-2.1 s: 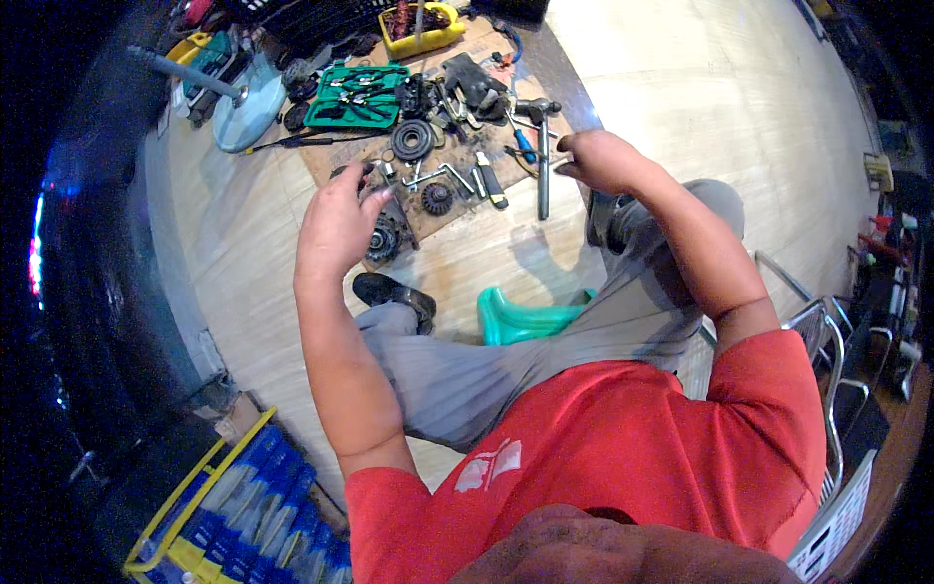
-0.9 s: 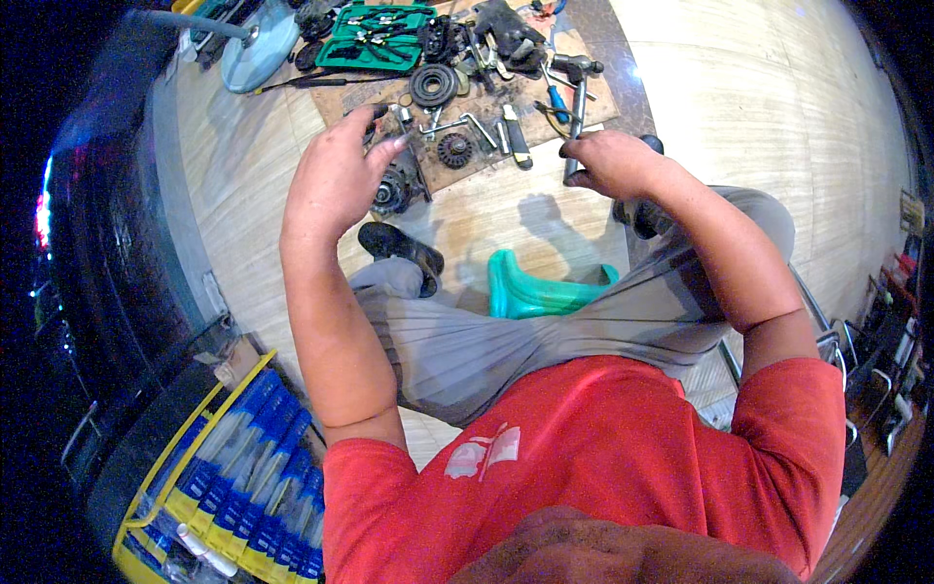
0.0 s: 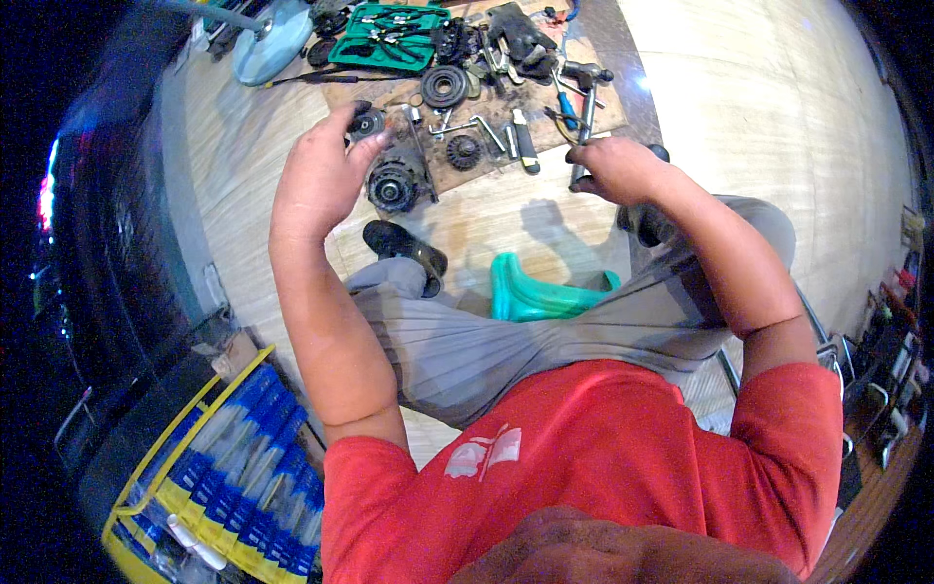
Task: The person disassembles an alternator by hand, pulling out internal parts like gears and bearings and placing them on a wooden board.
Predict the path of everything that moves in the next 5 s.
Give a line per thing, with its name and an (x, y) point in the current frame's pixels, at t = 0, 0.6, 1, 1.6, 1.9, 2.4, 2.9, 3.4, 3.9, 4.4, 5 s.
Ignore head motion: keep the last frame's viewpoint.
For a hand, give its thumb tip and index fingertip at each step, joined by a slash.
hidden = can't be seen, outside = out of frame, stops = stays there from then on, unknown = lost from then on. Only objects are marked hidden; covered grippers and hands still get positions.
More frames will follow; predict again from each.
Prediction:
metal cylindrical socket: (414, 114) (414, 114) (414, 114) (414, 114) (410, 114) (403, 115) (410, 123) (534, 149) (558, 123) (533, 128) (488, 122)
left hand: (379, 137)/(359, 110) (366, 136)/(346, 114) (366, 135)/(346, 112) (361, 126)/(334, 100) (342, 126)/(315, 100) (326, 204)/(297, 168) (359, 177)/(336, 147) (505, 163)/(500, 146) (513, 179)/(502, 140) (504, 185)/(488, 141) (476, 167)/(454, 130)
right hand: (581, 188)/(580, 164) (584, 188)/(580, 164) (585, 188)/(579, 163) (590, 175)/(591, 160) (510, 153)/(521, 150) (428, 119)/(433, 111) (441, 127)/(446, 115) (519, 178)/(512, 120) (523, 178)/(521, 141) (516, 179)/(508, 144) (508, 166)/(495, 139)

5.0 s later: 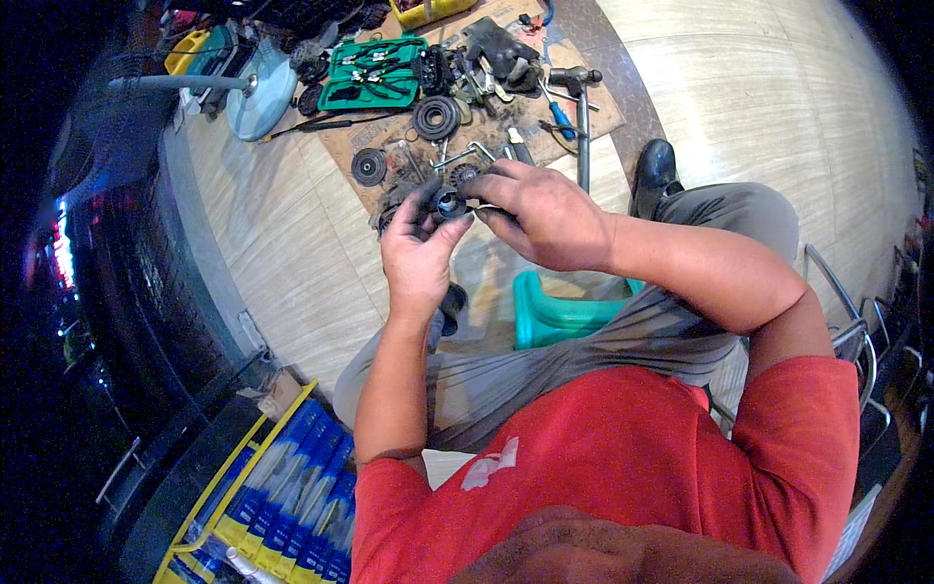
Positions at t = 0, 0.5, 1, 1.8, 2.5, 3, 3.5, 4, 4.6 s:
metal cylindrical socket: (450, 203) (463, 213) (468, 212) (454, 204) (457, 207) (456, 207) (457, 208) (461, 212) (468, 214)
left hand: (465, 219)/(439, 184) (483, 230)/(465, 195) (483, 230)/(473, 200) (468, 219)/(454, 196) (471, 222)/(457, 190) (469, 223)/(455, 188) (472, 223)/(458, 194) (475, 226)/(458, 199) (480, 231)/(462, 207)
right hand: (492, 219)/(474, 193) (507, 227)/(493, 217) (501, 229)/(492, 214) (489, 222)/(487, 189) (495, 225)/(475, 189) (495, 228)/(475, 191) (493, 227)/(482, 199) (491, 210)/(480, 198) (473, 213)/(471, 217)

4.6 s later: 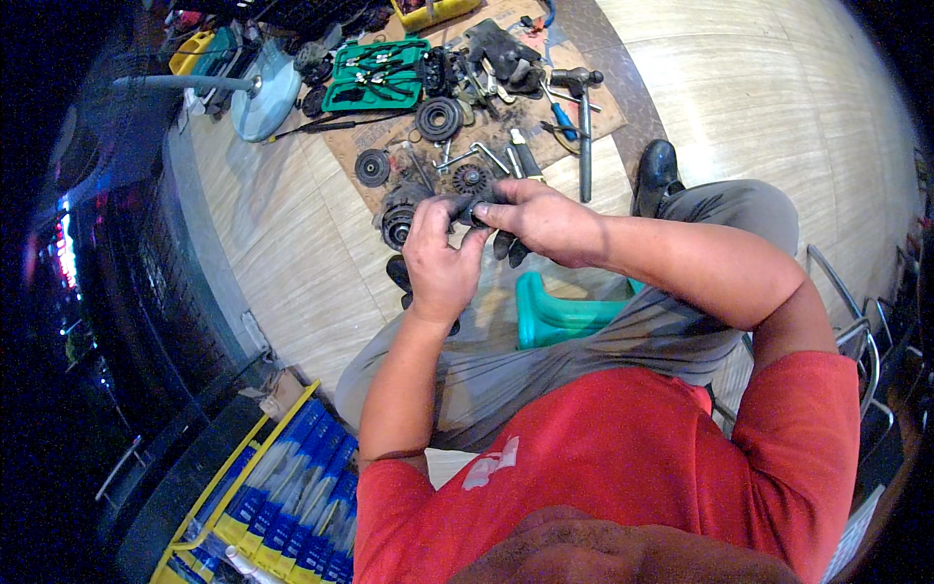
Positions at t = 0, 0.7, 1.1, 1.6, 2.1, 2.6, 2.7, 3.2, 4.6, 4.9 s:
metal cylindrical socket: (471, 210) (476, 216) (472, 216) (459, 201) (454, 199) (459, 199) (461, 201) (476, 206) (483, 208) (480, 198)
left hand: (482, 227)/(464, 203) (476, 227)/(451, 199) (474, 228)/(448, 199) (469, 219)/(447, 194) (472, 212)/(452, 191) (473, 214)/(454, 188) (473, 216)/(454, 189) (472, 221)/(457, 190) (489, 227)/(462, 192) (480, 218)/(466, 181)
right hand: (476, 209)/(474, 214) (485, 226)/(460, 213) (483, 227)/(461, 212) (477, 221)/(470, 218) (480, 222)/(470, 215) (479, 222)/(471, 215) (480, 222)/(474, 216) (492, 213)/(480, 204) (490, 211)/(488, 213) (493, 196)/(501, 197)

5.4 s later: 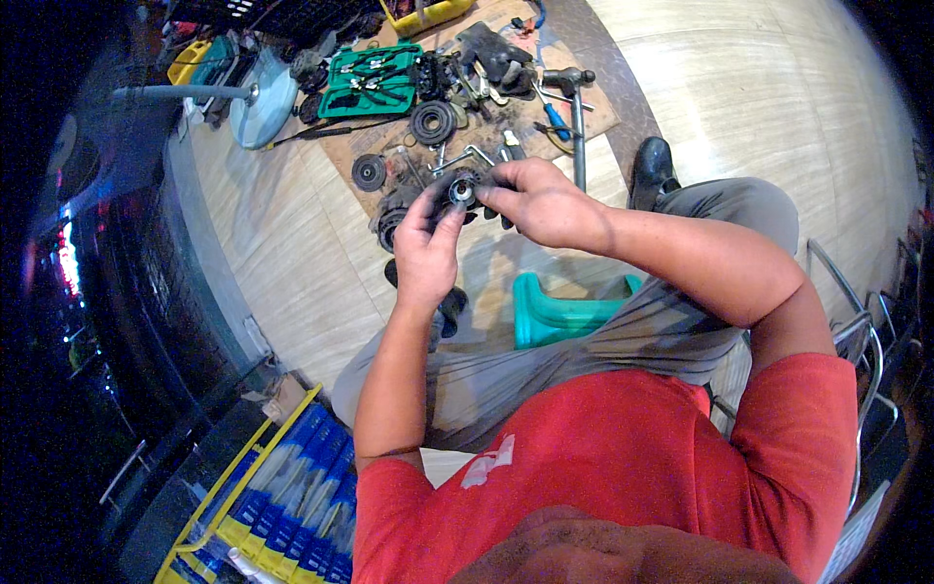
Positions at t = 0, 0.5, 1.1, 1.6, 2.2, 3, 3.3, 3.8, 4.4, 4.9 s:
metal cylindrical socket: (463, 191) (464, 192) (464, 194) (465, 197) (471, 205) (476, 217) (478, 213) stops
left hand: (461, 207)/(454, 179) (466, 211)/(454, 179) (472, 214)/(458, 179) (474, 217)/(459, 185) (473, 225)/(462, 184) (482, 234)/(459, 196) (480, 233)/(463, 204) (488, 238)/(472, 200) (485, 238)/(472, 196) (481, 234)/(469, 200)
right hand: (478, 193)/(493, 207) (481, 196)/(491, 208) (483, 201)/(490, 211) (484, 207)/(494, 213) (485, 211)/(489, 215) (490, 232)/(501, 216) (483, 225)/(498, 218) (483, 224)/(498, 216) (493, 219)/(505, 213) (484, 217)/(496, 211)

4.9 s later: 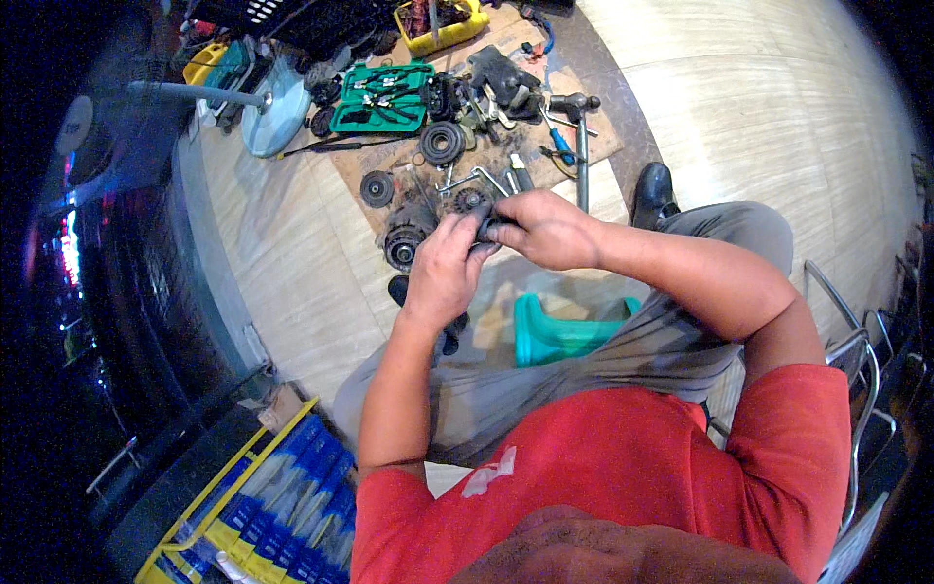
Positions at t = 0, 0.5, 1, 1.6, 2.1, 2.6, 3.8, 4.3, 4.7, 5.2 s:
metal cylindrical socket: (489, 229) (491, 231) (491, 232) (496, 237) (498, 238) (493, 233) (468, 214) (446, 263) (447, 377) (351, 355)
left hand: (488, 252)/(478, 219) (490, 253)/(477, 218) (491, 253)/(481, 211) (493, 257)/(484, 222) (499, 260)/(487, 225) (491, 254)/(480, 221) (472, 232)/(449, 209) (453, 288)/(422, 274) (473, 392)/(426, 375) (360, 362)/(316, 332)
right hand: (491, 236)/(502, 231) (494, 244)/(506, 235) (494, 245)/(504, 235) (501, 249)/(513, 237) (507, 242)/(516, 236) (498, 243)/(506, 230) (510, 235)/(522, 227) (521, 276)/(538, 264) (528, 304)/(540, 286) (532, 304)/(538, 284)

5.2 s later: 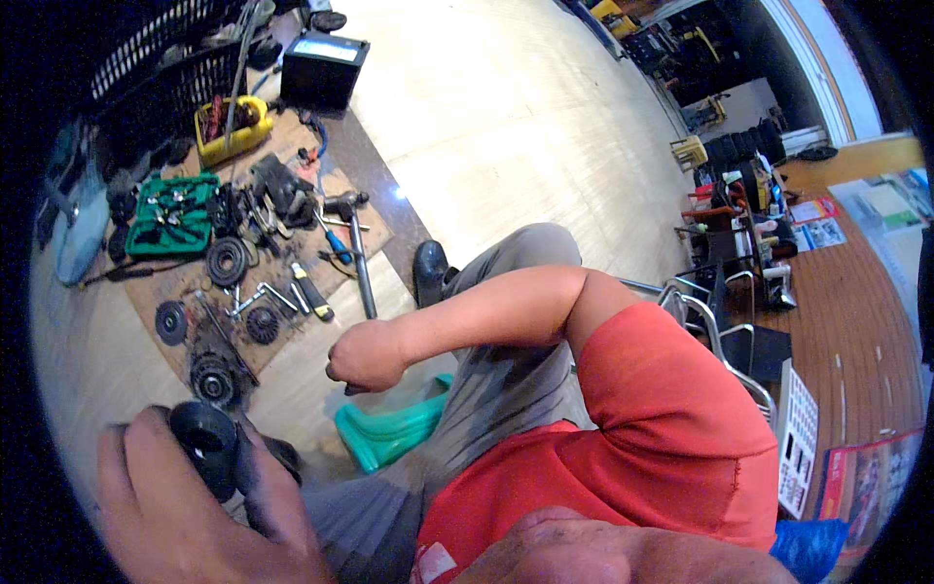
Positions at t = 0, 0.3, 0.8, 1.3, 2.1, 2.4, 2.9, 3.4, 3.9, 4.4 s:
metal cylindrical socket: (204, 445) (312, 462) (286, 453) (299, 355) (311, 301) (328, 357) (336, 363) (350, 372) hidden hidden
left hand: (217, 459)/(156, 410) (319, 461)/(273, 480) (260, 469)/(212, 431) (273, 370)/(240, 367) (168, 397)/(128, 379) (160, 396)/(129, 379) (149, 398)/(120, 378) (155, 369)/(126, 344) (231, 404)/(204, 388) (288, 386)/(265, 364)
right hand: (358, 395)/(357, 374) (353, 394)/(352, 373) (362, 393)/(361, 372) (284, 318)/(289, 342) (293, 285)/(295, 293) (311, 342)/(315, 350) (201, 242)/(206, 252) (355, 396)/(349, 372) (384, 413)/(373, 391) (365, 430)/(354, 413)

